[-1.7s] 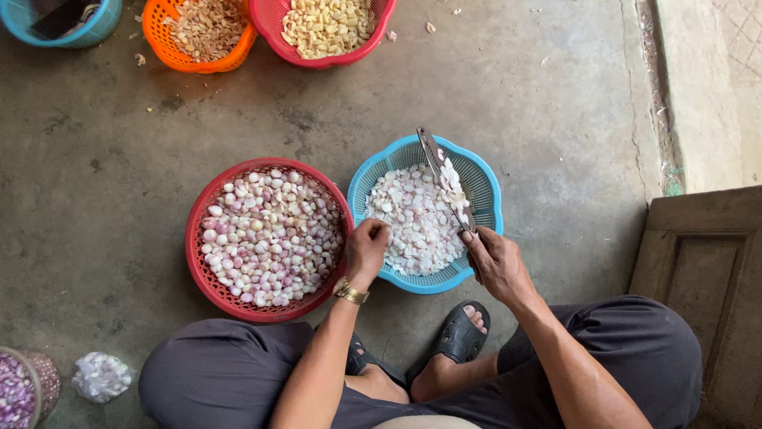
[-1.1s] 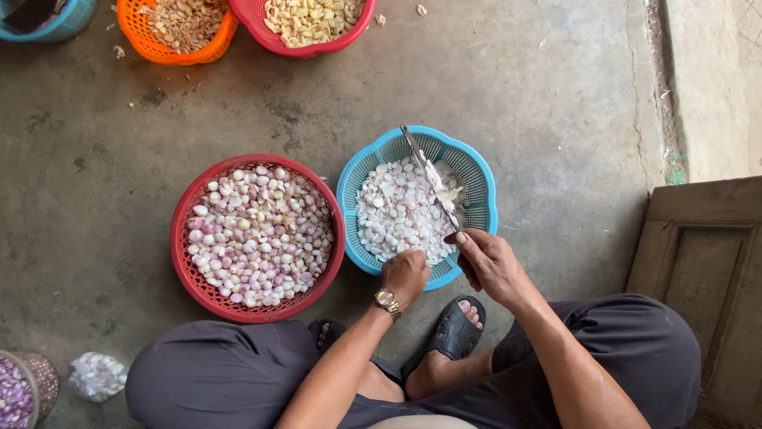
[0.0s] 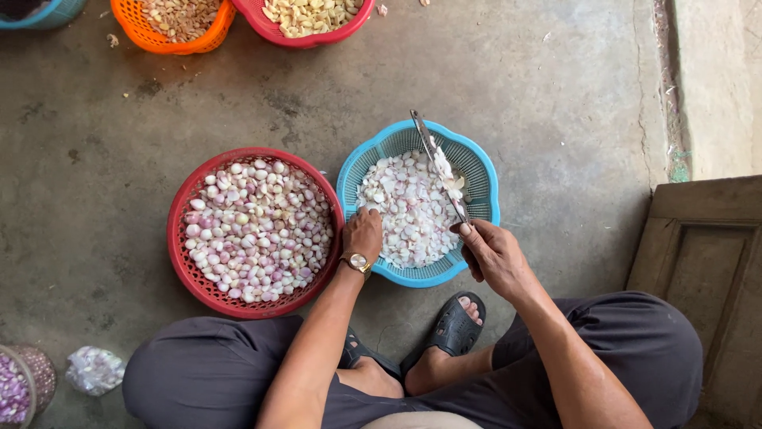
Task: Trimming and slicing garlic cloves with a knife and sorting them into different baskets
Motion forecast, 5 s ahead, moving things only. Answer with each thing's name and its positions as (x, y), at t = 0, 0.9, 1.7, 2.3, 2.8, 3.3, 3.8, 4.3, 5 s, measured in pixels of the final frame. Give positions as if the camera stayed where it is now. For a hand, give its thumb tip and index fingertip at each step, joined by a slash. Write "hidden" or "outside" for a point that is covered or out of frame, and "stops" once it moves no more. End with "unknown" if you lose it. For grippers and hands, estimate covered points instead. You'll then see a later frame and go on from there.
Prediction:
slotted slicing knife with dark handle: (444, 179) (466, 161) (449, 161) (404, 205) (404, 222) (403, 225) (407, 221) (405, 219) (414, 210)
left hand: (376, 221)/(373, 223) (430, 229)/(427, 233) (458, 219)/(459, 221) (383, 220)/(385, 223) (365, 212)/(382, 216) (375, 211)/(380, 219) (389, 216)/(393, 228) (375, 209)/(385, 217) (382, 236)/(386, 229)
right hand: (463, 221)/(462, 252) (475, 214)/(463, 232) (462, 211)/(459, 236) (428, 244)/(447, 259) (434, 258)/(454, 262) (433, 259)/(454, 266) (435, 254)/(456, 262) (435, 256)/(457, 262) (440, 250)/(459, 254)

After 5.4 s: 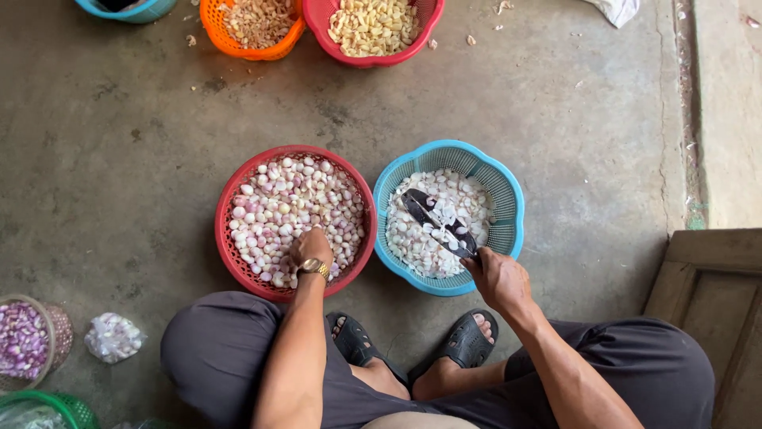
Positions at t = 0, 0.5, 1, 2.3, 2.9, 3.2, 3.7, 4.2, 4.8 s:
left hand: (322, 244)/(323, 242) (328, 239)/(329, 241) (380, 206)/(384, 215) (400, 203)/(419, 210) (413, 210)/(411, 214) (422, 225)/(425, 231) (400, 208)/(420, 218) (411, 214)/(416, 220) (343, 213)/(346, 216)

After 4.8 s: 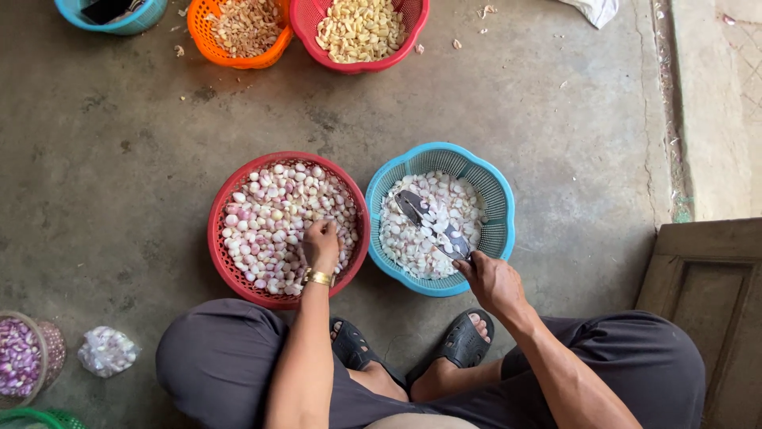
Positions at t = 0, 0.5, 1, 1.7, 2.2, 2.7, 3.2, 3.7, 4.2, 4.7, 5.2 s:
left hand: (333, 223)/(337, 226) (368, 211)/(379, 216) (401, 220)/(416, 231) (409, 219)/(416, 229) (408, 218)/(414, 226) (415, 227)/(402, 224) (338, 235)/(325, 215) (328, 251)/(320, 251) (322, 261)/(322, 263) (322, 252)/(324, 254) (324, 248)/(324, 248)
right hand: (459, 263)/(474, 273) (456, 265)/(472, 272) (455, 263)/(473, 273) (457, 264)/(476, 275) (456, 266)/(476, 277) (460, 266)/(478, 276) (393, 315)/(392, 308) (396, 300)/(396, 298) (384, 309)/(385, 311) (439, 251)/(443, 238) (453, 276)/(463, 271)

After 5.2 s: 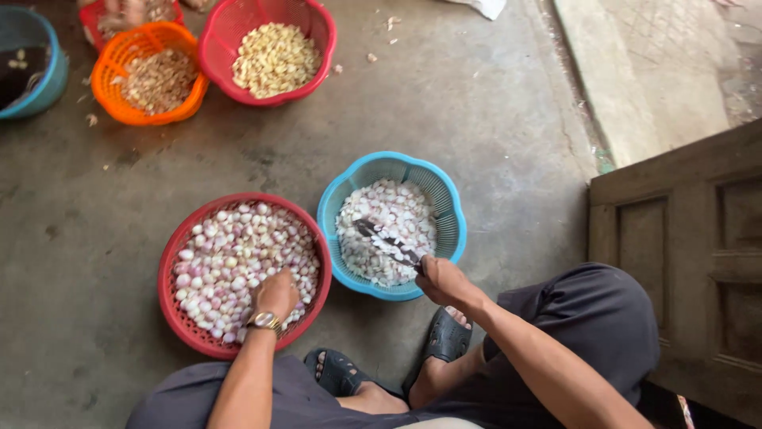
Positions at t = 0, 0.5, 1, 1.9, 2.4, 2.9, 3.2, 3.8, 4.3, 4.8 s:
left hand: (286, 286)/(287, 286) (332, 225)/(348, 231) (342, 232)/(362, 234) (375, 269)/(370, 254) (287, 284)/(289, 280) (312, 253)/(308, 253) (337, 238)/(354, 240) (368, 246)/(375, 253) (355, 241)/(365, 251) (308, 283)/(303, 283)
right hand: (418, 281)/(426, 272) (415, 275)/(430, 277) (412, 277)/(428, 281) (427, 268)/(442, 272) (423, 270)/(435, 273) (422, 271)/(434, 274) (417, 277)/(431, 282) (417, 270)/(433, 275) (413, 274)/(428, 275) (423, 265)/(435, 264)

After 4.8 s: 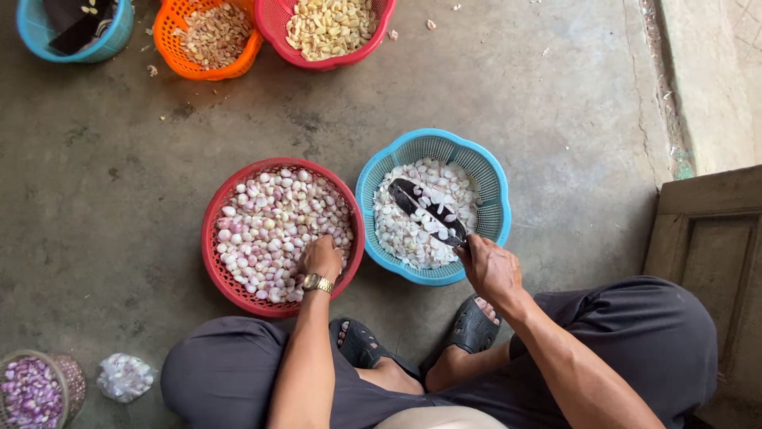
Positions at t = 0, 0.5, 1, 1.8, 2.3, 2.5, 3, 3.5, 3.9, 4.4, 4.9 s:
slotted slicing knife with dark handle: (431, 214) (423, 218) (411, 231) (423, 221) (422, 221) (418, 231) (425, 220) (428, 215) (421, 231) (425, 229) (427, 227)
left hand: (339, 251)/(335, 250) (349, 224)/(347, 223) (386, 220)/(389, 220) (395, 221)/(404, 224) (400, 220)/(403, 231) (394, 213)/(398, 221) (324, 241)/(322, 244) (338, 211)/(340, 222) (360, 210)/(387, 208) (389, 209)/(407, 205) (394, 218)/(406, 222)
right hand: (458, 249)/(471, 250) (453, 255)/(464, 255) (442, 263)/(457, 266) (453, 254)/(468, 264) (450, 258)/(467, 264) (447, 266)/(466, 271) (451, 257)/(467, 264) (459, 250)/(472, 256) (450, 263)/(467, 267) (454, 259)/(471, 264) (454, 258)/(474, 262)

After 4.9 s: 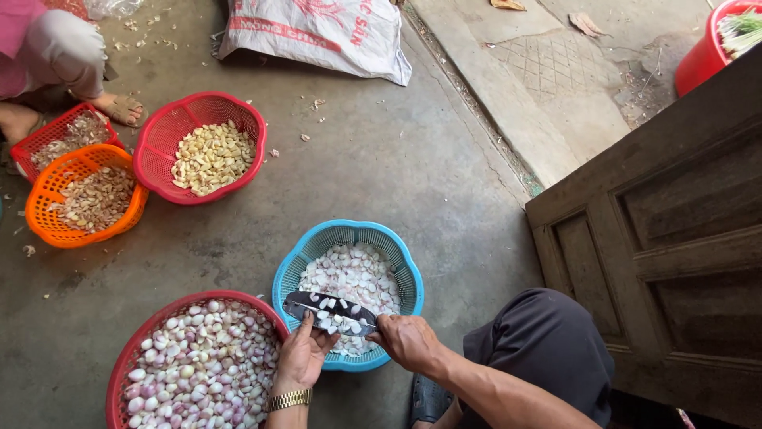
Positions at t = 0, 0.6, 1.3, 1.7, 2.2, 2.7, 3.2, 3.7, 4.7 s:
slotted slicing knife with dark handle: (336, 315) (335, 315) (348, 309) (345, 315) (346, 314) (341, 308) (331, 326) (336, 310) (346, 298)
left hand: (307, 316)/(320, 315) (307, 318)/(321, 315) (270, 337)/(268, 342) (262, 375)/(260, 386) (245, 367)/(243, 378) (285, 325)/(286, 318) (295, 313)/(302, 314) (321, 318)/(324, 317) (321, 311)/(334, 312)

